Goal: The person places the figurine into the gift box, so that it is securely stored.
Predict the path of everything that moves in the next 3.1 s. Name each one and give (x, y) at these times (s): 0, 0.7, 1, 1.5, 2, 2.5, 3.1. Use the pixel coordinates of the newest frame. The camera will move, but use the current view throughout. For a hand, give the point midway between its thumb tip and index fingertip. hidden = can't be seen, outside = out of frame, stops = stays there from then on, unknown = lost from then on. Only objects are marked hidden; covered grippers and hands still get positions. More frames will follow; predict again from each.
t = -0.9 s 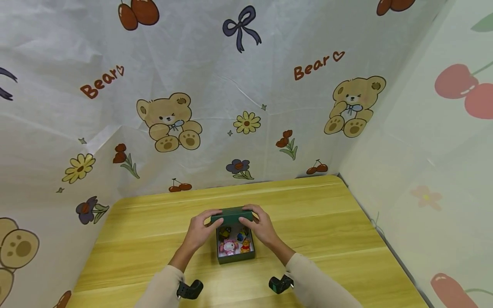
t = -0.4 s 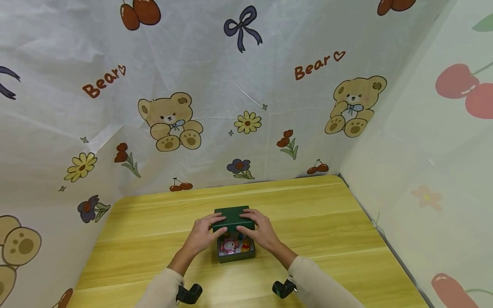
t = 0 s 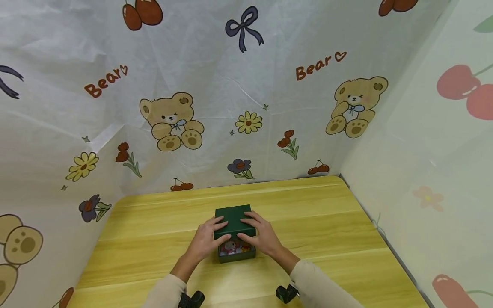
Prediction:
dark green gift box lid: (234, 222) (234, 227) (235, 229) (235, 231) stops
left hand: (232, 230) (233, 240) (234, 243) (235, 247) (235, 248) stops
right hand: (242, 229) (243, 239) (244, 242) (244, 244) (244, 247) stops

